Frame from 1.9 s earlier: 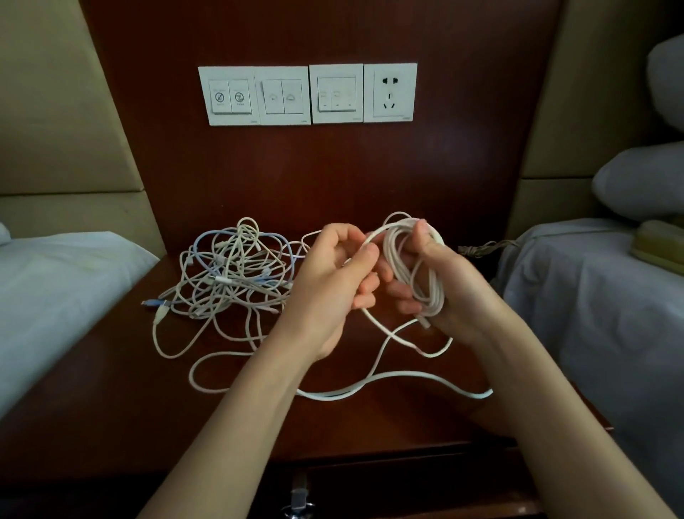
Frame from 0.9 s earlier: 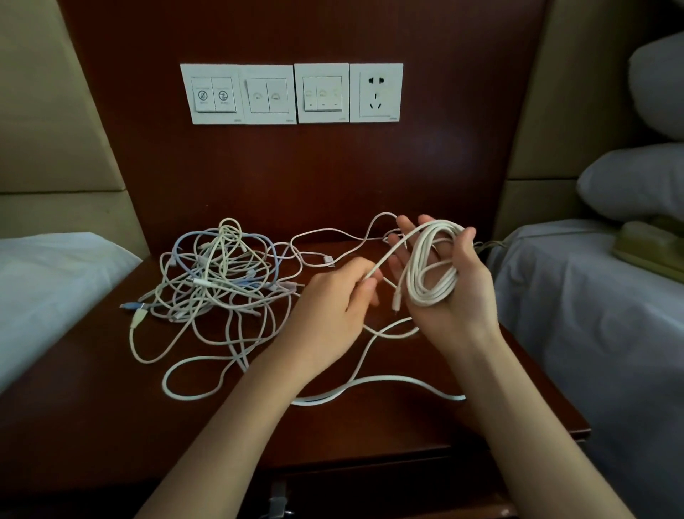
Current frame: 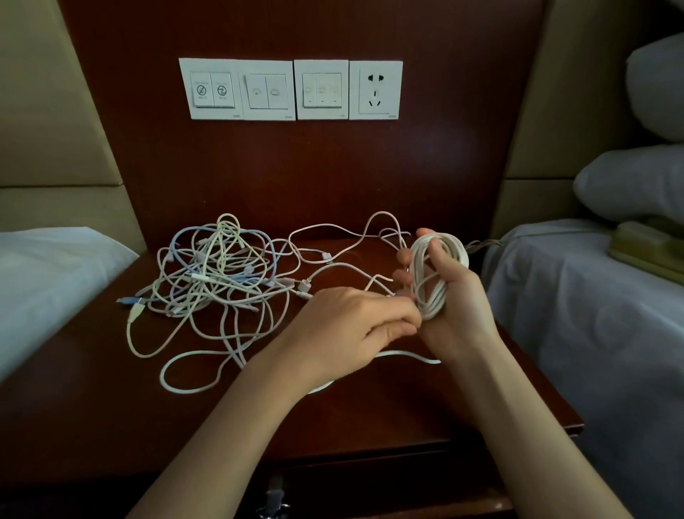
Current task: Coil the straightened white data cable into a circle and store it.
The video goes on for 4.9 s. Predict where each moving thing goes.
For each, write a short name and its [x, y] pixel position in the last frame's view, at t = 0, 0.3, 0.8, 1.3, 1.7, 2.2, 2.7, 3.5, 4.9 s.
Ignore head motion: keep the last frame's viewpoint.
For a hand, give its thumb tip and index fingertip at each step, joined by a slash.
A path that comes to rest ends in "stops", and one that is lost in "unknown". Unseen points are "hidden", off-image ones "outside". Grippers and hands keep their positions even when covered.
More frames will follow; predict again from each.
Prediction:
white data cable: [430, 272] [403, 308] [380, 311] [391, 304] [399, 283] [404, 288] [404, 279] [456, 264] [411, 270]
left hand: [422, 325]/[415, 323] [417, 337]/[364, 298] [383, 289]/[338, 265] [354, 247]/[361, 264] [368, 251]/[382, 260] [357, 227]/[362, 247] [384, 251]/[385, 267] [372, 303]/[409, 308] [368, 263]/[377, 275]
right hand: [428, 240]/[418, 232] [375, 249]/[349, 281] [355, 248]/[312, 291] [381, 257]/[336, 283] [410, 232]/[364, 256] [389, 239]/[358, 257] [421, 230]/[370, 230] [469, 221]/[436, 219] [420, 226]/[369, 229]

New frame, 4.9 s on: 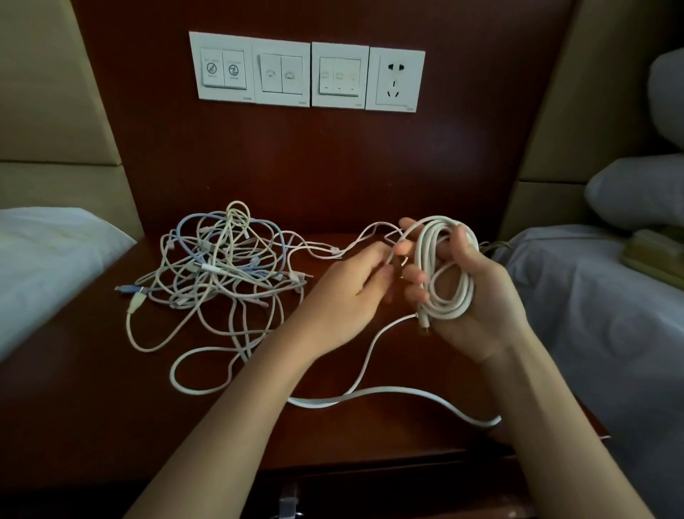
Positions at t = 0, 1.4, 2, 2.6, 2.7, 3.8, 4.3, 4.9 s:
white data cable: [438, 270] [445, 293] [401, 309] [421, 286] [417, 280] [453, 275] [476, 277] [439, 309]
left hand: [391, 261]/[401, 273] [437, 300]/[419, 286] [423, 299]/[400, 282] [381, 240]/[381, 244] [357, 242]/[365, 238] [390, 266]/[422, 270] [403, 302]/[442, 280] [443, 295]/[451, 306]
right hand: [451, 224]/[395, 224] [424, 230]/[391, 260] [365, 340]/[366, 330] [417, 238]/[368, 258] [431, 231]/[374, 244] [477, 234]/[430, 235] [509, 241]/[469, 231] [415, 252]/[379, 260]

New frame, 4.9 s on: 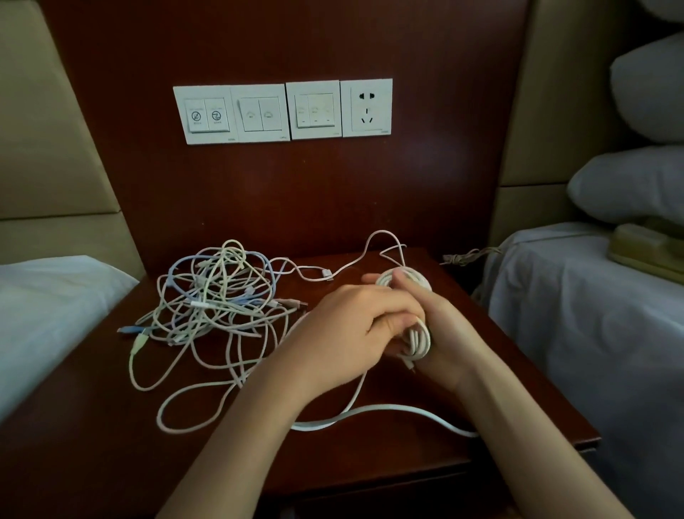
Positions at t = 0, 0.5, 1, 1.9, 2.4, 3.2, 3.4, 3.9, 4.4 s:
white data cable: [417, 325] [395, 324] [395, 317] [439, 283] [440, 288] [412, 307] [402, 307] [380, 303] [363, 301]
left hand: [418, 312]/[427, 322] [390, 303]/[352, 298] [360, 272]/[365, 279] [357, 295]/[383, 270] [363, 302]/[393, 310] [391, 292]/[366, 302] [380, 284]/[379, 254] [376, 252]/[380, 281] [349, 247]/[345, 257]
right hand: [390, 273]/[359, 282] [358, 353]/[337, 339] [377, 281]/[356, 300] [459, 241]/[409, 240] [442, 240]/[413, 255] [378, 285]/[357, 277] [365, 284]/[354, 289] [335, 352]/[326, 287] [353, 281]/[328, 316]

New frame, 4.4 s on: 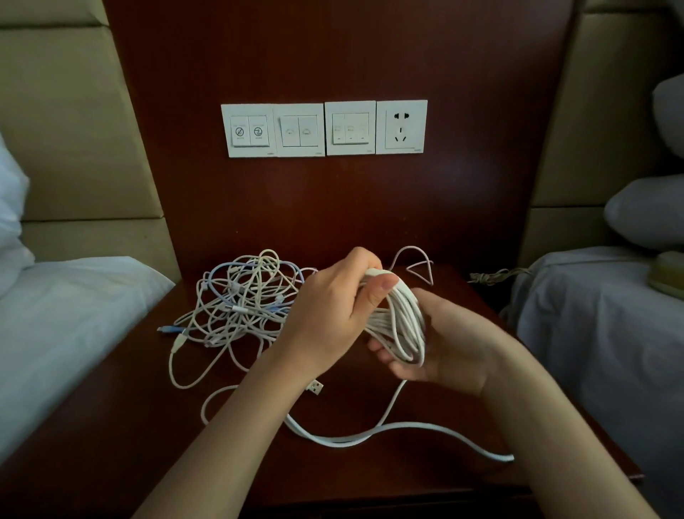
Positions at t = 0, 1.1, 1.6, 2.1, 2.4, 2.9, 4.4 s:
white data cable: [398, 317] [383, 297] [400, 311] [402, 290] [444, 276] [423, 279] [390, 271]
left hand: [390, 264]/[381, 273] [356, 259]/[371, 292] [394, 264]/[386, 284] [382, 274]/[392, 288] [456, 309]/[450, 331] [426, 296]/[432, 304] [398, 266]/[416, 291]
right hand: [387, 296]/[361, 328] [402, 261]/[404, 313] [417, 279]/[425, 309] [408, 274]/[413, 293] [470, 264]/[467, 286] [470, 248]/[455, 293] [409, 270]/[406, 276]

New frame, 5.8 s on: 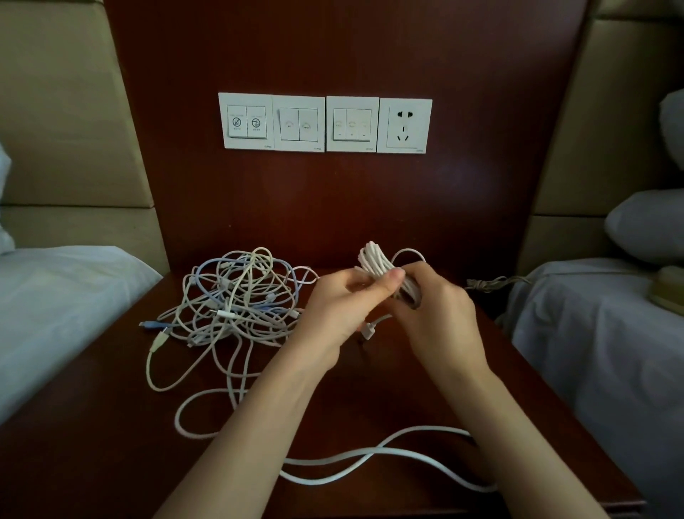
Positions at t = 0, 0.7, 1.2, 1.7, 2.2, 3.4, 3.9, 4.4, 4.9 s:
white data cable: [387, 272] [414, 303] [440, 291] [419, 302] [416, 309] [391, 321] [402, 320] [392, 322] [393, 321]
left hand: [399, 269]/[396, 287] [413, 290]/[392, 307] [379, 285]/[387, 265] [378, 260]/[400, 268] [401, 277]/[398, 250] [391, 296]/[367, 300] [402, 306]/[392, 298] [391, 303]/[377, 314] [380, 302]/[383, 289]
right hand: [377, 294]/[391, 283] [391, 275]/[374, 288] [421, 258]/[411, 274] [403, 271]/[396, 285] [431, 270]/[401, 282] [397, 285]/[376, 295] [408, 277]/[382, 290] [392, 286]/[368, 287] [397, 287]/[374, 291]

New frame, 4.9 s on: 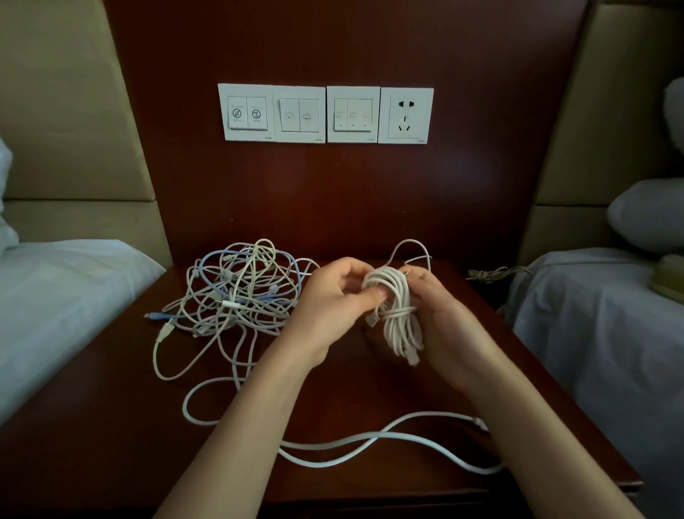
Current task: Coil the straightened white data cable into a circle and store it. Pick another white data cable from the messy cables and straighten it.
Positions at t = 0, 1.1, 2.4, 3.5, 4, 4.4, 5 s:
white data cable: [395, 310] [392, 304] [465, 382] [514, 359] [548, 384] stops
white data cable: [379, 434] [379, 434] [379, 434] [316, 413] [375, 428] [371, 405] [359, 412]
left hand: [382, 291]/[385, 278] [370, 279]/[379, 264] [464, 339]/[455, 325] [428, 381]/[415, 364] [425, 340]/[392, 357] [403, 304]/[382, 314] [399, 331]/[409, 363]
right hand: [399, 277]/[377, 280] [404, 283]/[386, 276] [460, 349]/[451, 373] [507, 364]/[534, 363] [457, 358]/[456, 309] [431, 353]/[414, 320] [427, 327]/[421, 257]

